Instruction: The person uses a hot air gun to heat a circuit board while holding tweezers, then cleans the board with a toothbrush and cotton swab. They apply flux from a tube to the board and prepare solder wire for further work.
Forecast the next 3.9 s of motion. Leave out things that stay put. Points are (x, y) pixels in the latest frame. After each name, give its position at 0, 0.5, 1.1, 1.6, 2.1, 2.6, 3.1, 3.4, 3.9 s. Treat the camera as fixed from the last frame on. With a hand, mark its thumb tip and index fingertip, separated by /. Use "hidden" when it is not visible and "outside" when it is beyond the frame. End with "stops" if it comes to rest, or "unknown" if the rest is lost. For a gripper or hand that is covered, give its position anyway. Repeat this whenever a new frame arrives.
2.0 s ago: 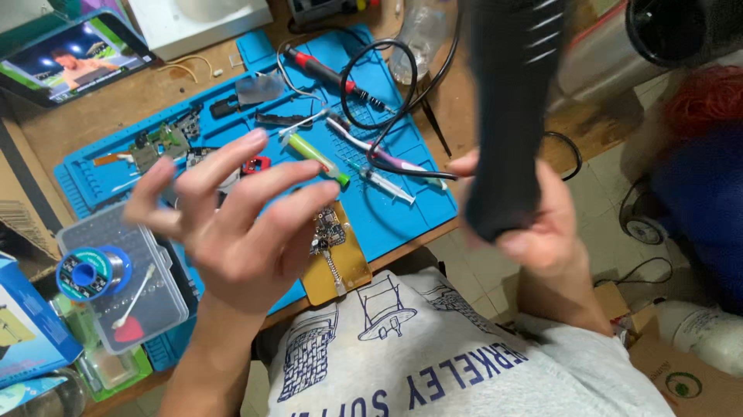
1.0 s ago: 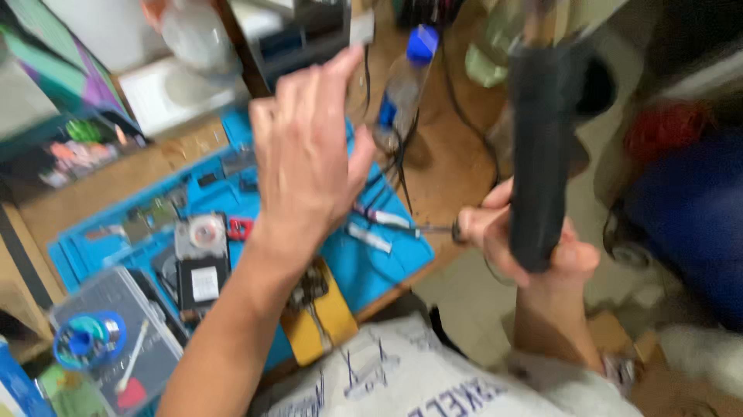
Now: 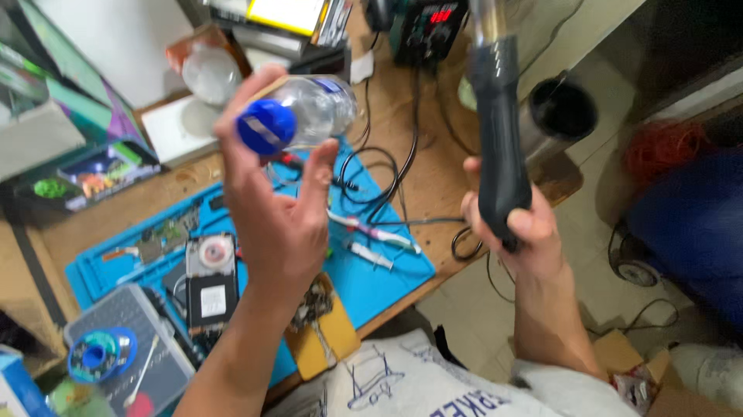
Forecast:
black hot air gun: (499, 110) (434, 83) (391, 34) (387, 36) (385, 57) (385, 57) (385, 57) (385, 57) hidden
small clear bottle with blue cap: (302, 114) (213, 264) (209, 277) (208, 283) (213, 283) (122, 272) outside outside (50, 251)
left hand: (335, 146)/(275, 94) (252, 295)/(163, 260) (251, 309)/(162, 276) (253, 311)/(160, 279) (274, 289)/(229, 252) (241, 358)/(176, 351) outside/(198, 389) outside/(169, 402) (219, 376)/(162, 398)
right hand: (511, 227)/(465, 173) (449, 150)/(419, 124) (400, 72)/(393, 81) (395, 68)/(388, 85) (362, 203)/(350, 163) (182, 255)/(159, 223) outside outside/(5, 230) (380, 207)/(384, 167)

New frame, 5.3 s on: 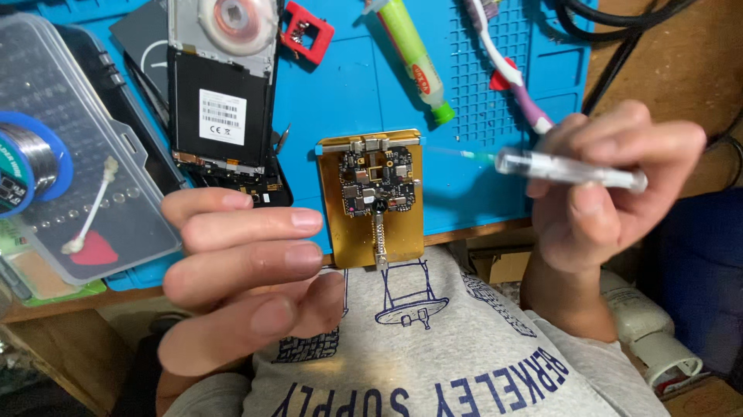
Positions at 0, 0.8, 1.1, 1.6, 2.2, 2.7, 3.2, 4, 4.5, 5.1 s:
clear syringe with needle: (563, 170) (528, 215) (520, 216) (512, 212) (513, 211) (515, 211) (513, 212) (620, 112) (672, 72) (672, 72)
pink and green toothbrush: (509, 72) (509, 72) (509, 72) (509, 72) (509, 72) (509, 72) (509, 72) (509, 72) (520, 101) (515, 199)
left hand: (331, 286)/(270, 319) (324, 270)/(259, 281) (332, 269)/(265, 280) (330, 270)/(261, 279) (334, 262)/(265, 276) (341, 265)/(265, 278) (330, 260)/(262, 273) (332, 282)/(259, 283) (334, 279)/(262, 276) (336, 272)/(266, 269)
right hand: (587, 188)/(613, 164) (540, 224)/(575, 216) (535, 227)/(566, 219) (527, 223)/(557, 214) (527, 223)/(555, 213) (527, 221)/(557, 213) (530, 222)/(562, 213) (596, 152)/(621, 153) (518, 129)/(555, 112) (532, 221)/(532, 205)

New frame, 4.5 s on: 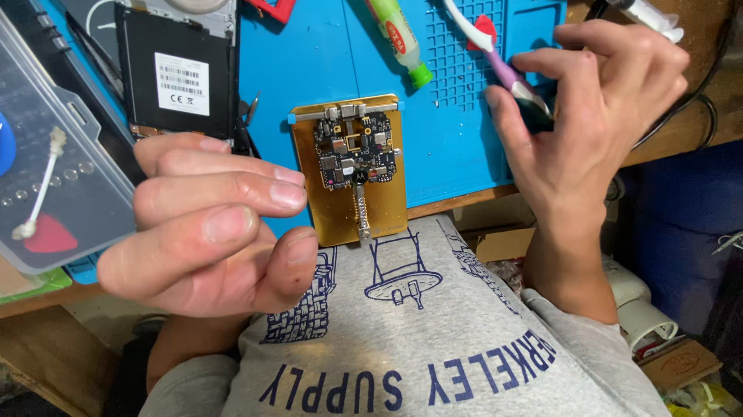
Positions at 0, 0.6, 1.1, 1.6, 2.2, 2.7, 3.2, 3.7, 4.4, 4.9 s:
pink and green toothbrush: (497, 64) (496, 167) (470, 183) (476, 171) (477, 172) (478, 170) (476, 179) (481, 180) (480, 176) (468, 182)
left hand: (309, 238)/(227, 230) (311, 231)/(231, 223) (306, 224)/(225, 219) (307, 224)/(226, 219) (305, 225)/(226, 220) (303, 226)/(225, 220) (281, 248)/(193, 249) (273, 258)/(177, 262) (266, 265)/(175, 279) (261, 286)/(177, 298)
right hand: (496, 84)/(532, 66) (512, 183)/(512, 169) (477, 190)/(489, 178) (479, 186)/(492, 175) (483, 181)/(496, 175) (484, 184)/(500, 178) (486, 186)/(498, 179) (487, 187)/(502, 182) (487, 183)/(501, 179) (483, 189)/(499, 185)

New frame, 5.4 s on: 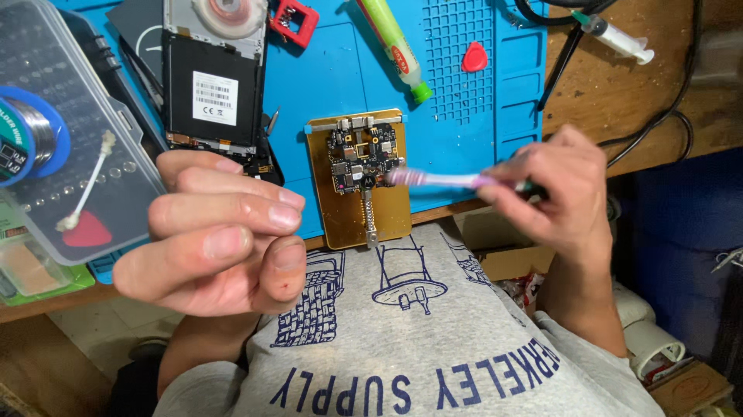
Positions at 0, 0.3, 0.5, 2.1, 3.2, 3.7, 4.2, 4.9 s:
pink and green toothbrush: (469, 181) (473, 180) (475, 172) (547, 66) stops
white cotton swab: hidden hidden hidden hidden (438, 182) (452, 167) (429, 166) (576, 119)
left hand: (293, 247)/(223, 252) (295, 244)/(225, 249) (295, 246)/(225, 249) (330, 223)/(310, 195) (438, 180)/(411, 175) (406, 171)/(406, 156) (410, 163)/(422, 145) (291, 202)/(305, 226)
right hand: (482, 184)/(496, 183) (483, 192)/(494, 188) (485, 182)/(497, 180) (518, 50)/(508, 73) (457, 196)/(458, 176) (467, 178)/(477, 157) (446, 162)/(443, 157) (587, 126)/(572, 117)

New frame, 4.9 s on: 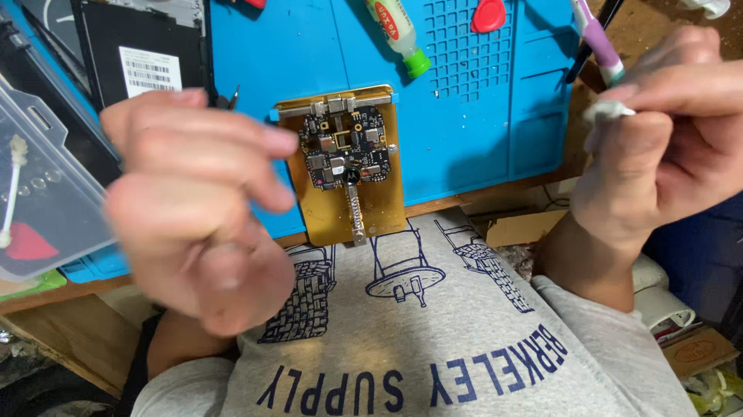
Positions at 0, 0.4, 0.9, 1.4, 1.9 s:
white cotton swab: (621, 111) (444, 171) (412, 169) (410, 178) (415, 173)
left hand: (210, 267)/(264, 253) (210, 284)/(239, 292) (245, 237)/(194, 269) (278, 252)/(210, 265) (235, 265)/(244, 294)
right hand: (636, 128)/(614, 105) (457, 173)/(465, 166) (415, 176)/(430, 178) (418, 187)/(430, 179) (412, 187)/(424, 175)

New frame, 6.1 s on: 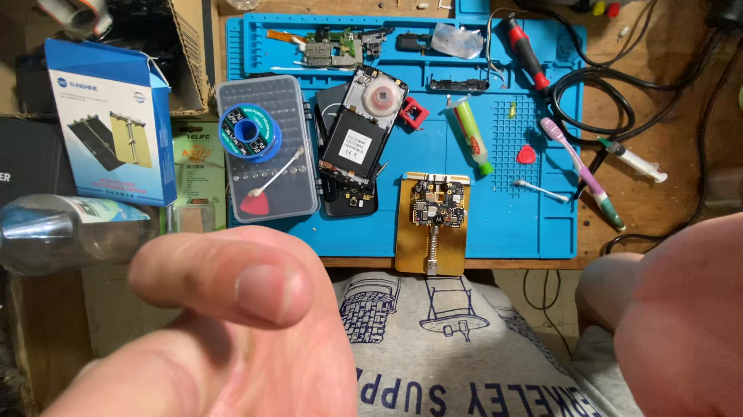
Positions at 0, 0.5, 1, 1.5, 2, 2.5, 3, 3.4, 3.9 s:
green flux tube: (470, 132) (470, 132) (470, 132) (470, 132) (493, 153) (493, 190) (485, 200) (457, 191) (443, 151)
green tube cap: (485, 168) (485, 168) (485, 168) (485, 168) (533, 170) (544, 194) (543, 199) (599, 204) (519, 203)
right hand: outside (642, 316)/(623, 328) (648, 228)/(647, 187) (667, 200)/(659, 191) (603, 210)/(587, 185) (583, 204)/(554, 201) (575, 203)/(548, 201) (592, 212)/(599, 194) (565, 196)/(581, 182)

